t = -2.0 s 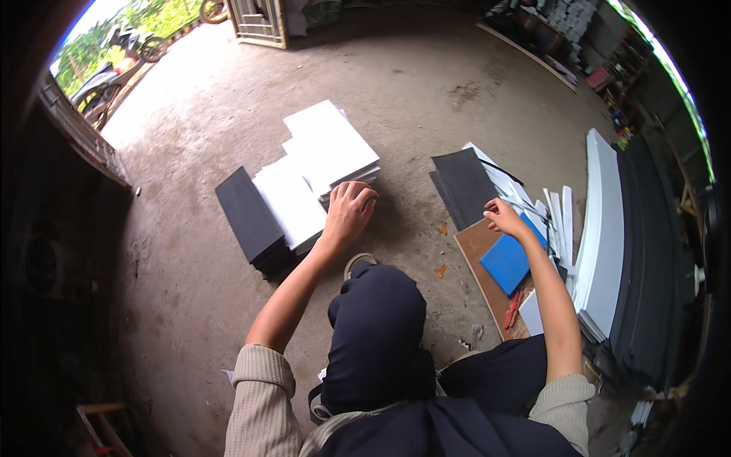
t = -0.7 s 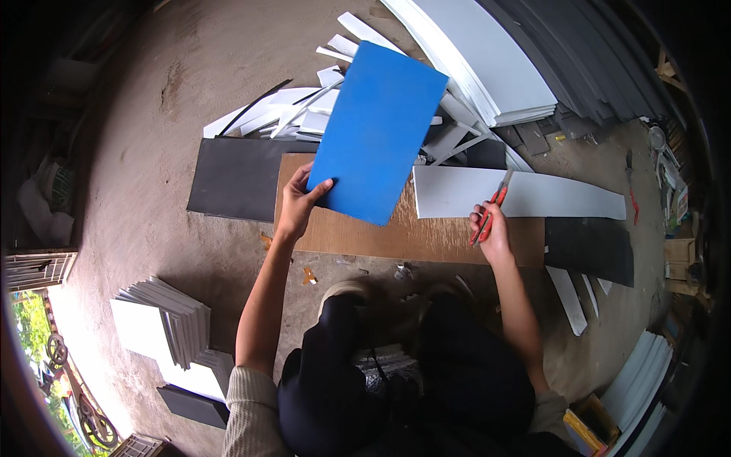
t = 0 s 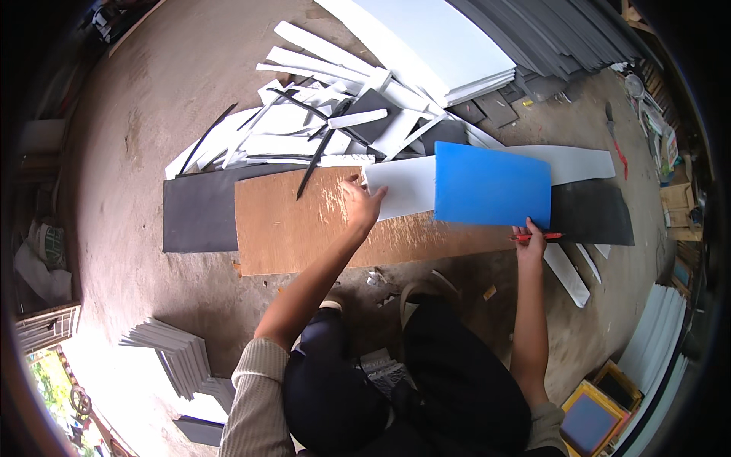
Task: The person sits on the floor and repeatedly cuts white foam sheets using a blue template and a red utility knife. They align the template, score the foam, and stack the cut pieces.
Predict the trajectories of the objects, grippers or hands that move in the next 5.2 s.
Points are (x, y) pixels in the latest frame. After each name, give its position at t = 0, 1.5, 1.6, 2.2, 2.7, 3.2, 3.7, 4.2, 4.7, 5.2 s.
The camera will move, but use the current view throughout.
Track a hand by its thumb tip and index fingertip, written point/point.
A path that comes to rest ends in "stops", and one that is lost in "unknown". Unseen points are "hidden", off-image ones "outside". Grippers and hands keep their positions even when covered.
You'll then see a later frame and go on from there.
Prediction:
blue rectangular template: (492, 186) (315, 199) (316, 198) (315, 201) (316, 203) (313, 206) (313, 205) (310, 203) (305, 209) (302, 207)
red utility knife: (539, 236) (382, 171) (382, 169) (386, 171) (391, 167) (391, 171) (387, 171) (382, 173) (391, 176) (380, 197)
long white foam strip: (503, 169) (440, 172) stops
left hand: (385, 187)/(357, 178) (259, 233)/(250, 218) (260, 233)/(251, 217) (259, 238)/(250, 225) (259, 238)/(251, 224) (258, 238)/(250, 226) (257, 238)/(248, 223) (308, 250)/(272, 210) (371, 227)/(355, 179) (370, 230)/(354, 179)
right hand: (527, 218)/(532, 218) (371, 187)/(382, 184) (369, 187)/(381, 181) (371, 192)/(381, 184) (378, 191)/(387, 180) (375, 195)/(383, 182) (374, 196)/(381, 184) (372, 197)/(383, 189) (373, 182)/(381, 182) (374, 194)/(382, 188)

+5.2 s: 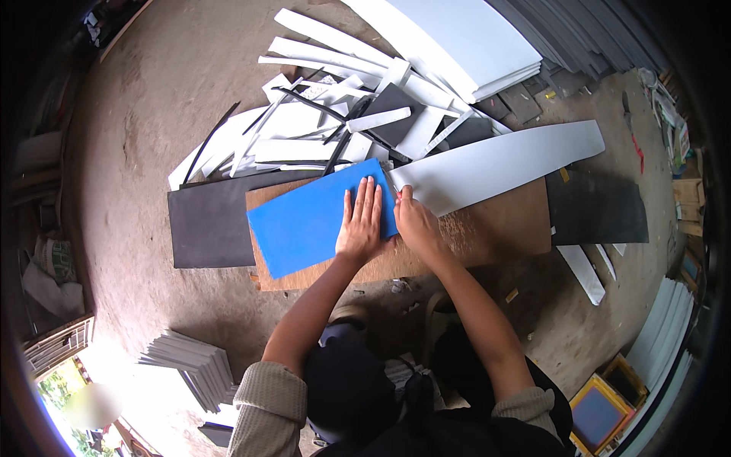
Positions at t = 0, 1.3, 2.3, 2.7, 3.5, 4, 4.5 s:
blue rectangular template: (321, 217) (324, 217) (320, 219) (322, 219) (322, 218) (315, 200) (311, 200)
red utility knife: (405, 206) (410, 240) (403, 202) (399, 210) (429, 217) (419, 200) (392, 198)
long white foam strip: (463, 177) (463, 177) (463, 177) (463, 177) (463, 177) (496, 168) (492, 160)
left hand: (394, 240)/(377, 187) (397, 230)/(377, 185) (399, 240)/(379, 188) (397, 236)/(377, 186) (398, 233)/(375, 184) (380, 238)/(370, 184) (380, 227)/(366, 177)
right hand: (398, 202)/(407, 194) (402, 238)/(409, 233) (395, 201)/(402, 194) (393, 201)/(397, 197) (424, 217)/(432, 216) (402, 204)/(419, 192) (389, 197)/(398, 183)

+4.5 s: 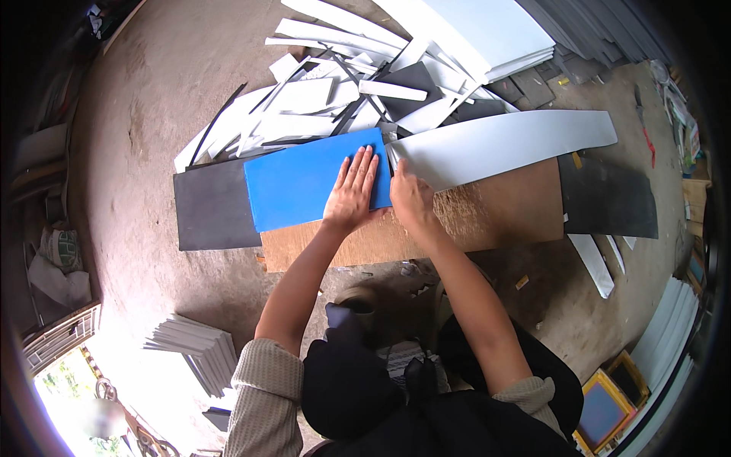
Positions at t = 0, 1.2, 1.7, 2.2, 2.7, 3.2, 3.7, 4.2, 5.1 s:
blue rectangular template: (318, 179) (316, 178) (314, 184) (313, 186) (309, 187) (318, 183) (317, 185) (312, 188) (300, 176)
red utility knife: (401, 177) (400, 192) (430, 197) (401, 164) (389, 173) (399, 174) (415, 218) (409, 244) (409, 244)
white foam rectangle: hidden hidden hidden hidden hidden hidden hidden (334, 222) (189, 307)
left hand: (389, 207)/(374, 155) (388, 206)/(376, 155) (389, 203)/(367, 154) (386, 201)/(365, 153) (387, 204)/(365, 154) (394, 203)/(373, 153) (292, 224)/(268, 208) (249, 227)/(258, 217) (205, 355)/(202, 354)
right hand: (398, 176)/(407, 162) (393, 175)/(399, 173) (423, 200)/(436, 190) (397, 158)/(407, 157) (385, 161)/(390, 161) (392, 161)/(397, 161) (411, 183)/(430, 184) (372, 163)/(389, 143) (356, 162)/(370, 141)

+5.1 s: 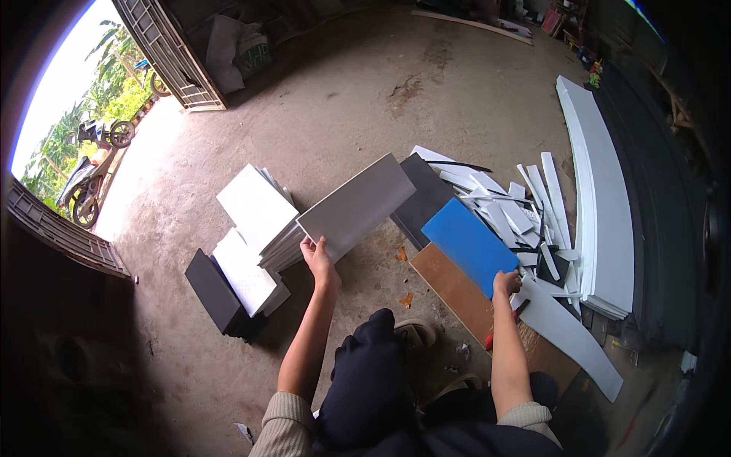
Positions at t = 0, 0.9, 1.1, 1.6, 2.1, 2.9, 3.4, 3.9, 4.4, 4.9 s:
blue rectangular template: (469, 244) (474, 246) (474, 246) (474, 246) (474, 246) (474, 246) (474, 246) (474, 246) (470, 246) (494, 208)
red utility knife: (500, 329) hidden hidden hidden hidden (507, 322) (550, 356) (564, 337) (526, 319) (532, 313)
long white foam strip: (568, 330) (568, 330) (568, 330) (568, 330) (568, 330) (568, 330) (572, 331) (546, 334) (538, 334) (548, 327)
white foam rectangle: (356, 207) (231, 264) (235, 267) (245, 269) (248, 275) stops
left hand: (321, 236)/(313, 231) (252, 307)/(242, 301) (253, 311)/(242, 304) (254, 311)/(245, 300) (256, 296)/(248, 289) (456, 285)/(462, 276) (525, 299)/(520, 275) (469, 301)/(466, 283) (438, 224)/(418, 213) (441, 187)/(440, 194)
right hand: (502, 272)/(517, 271) (265, 273)/(266, 262) (271, 275)/(271, 265) (285, 286)/(278, 265) (302, 287)/(299, 270) (502, 322)/(520, 321) (544, 351)/(553, 352) (554, 331)/(557, 329) (500, 326)/(522, 319) (520, 307)/(527, 309)

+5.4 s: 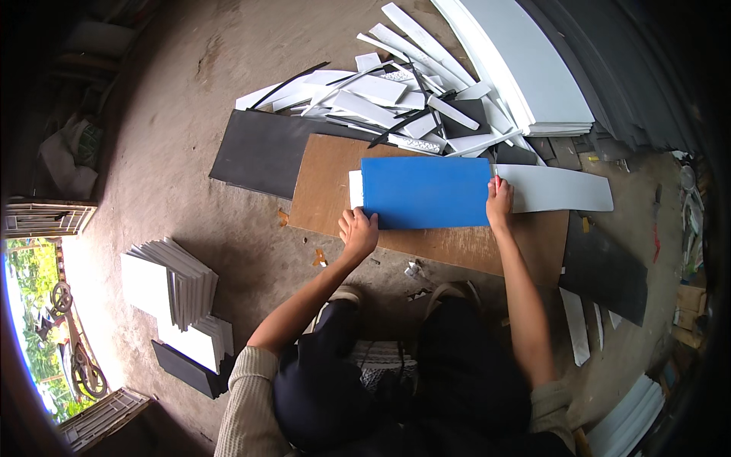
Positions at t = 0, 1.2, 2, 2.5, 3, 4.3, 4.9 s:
blue rectangular template: (426, 193) (365, 193) (356, 194) (359, 194) (361, 192) (347, 194) (348, 195)
red utility knife: (498, 185) (437, 183) (440, 183) (443, 184) (441, 187) (435, 203) (425, 213)
long white foam strip: (514, 189) (481, 190) (503, 190) stops
left hand: (374, 216)/(357, 208) (312, 195)/(288, 181) (299, 205)/(294, 187) (301, 205)/(298, 178) (300, 210)/(298, 208) (401, 228)/(405, 168) (403, 228)/(408, 168)
right hand: (490, 182)/(496, 180) (424, 188)/(438, 175) (421, 189)/(437, 172) (425, 191)/(440, 175) (423, 191)/(438, 175) (433, 195)/(443, 188) (417, 189)/(422, 186)

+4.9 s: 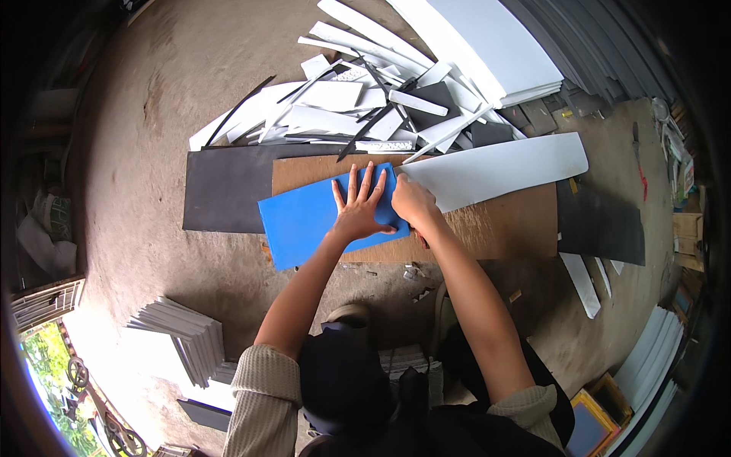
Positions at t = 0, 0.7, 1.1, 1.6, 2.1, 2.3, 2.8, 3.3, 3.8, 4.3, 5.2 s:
red utility knife: (413, 215) (419, 252) (420, 209) (409, 209) (422, 254) (431, 256) (423, 204) (417, 197) (403, 208) (402, 207) (435, 214)
right hand: (400, 193)/(404, 188) (413, 248)/(418, 240) (417, 212)/(421, 207) (399, 189)/(403, 189) (417, 252)/(422, 244) (428, 249)/(433, 244) (406, 198)/(422, 187) (407, 196)/(418, 187) (401, 200)/(404, 195) (397, 198)/(400, 194) (433, 208)/(446, 198)

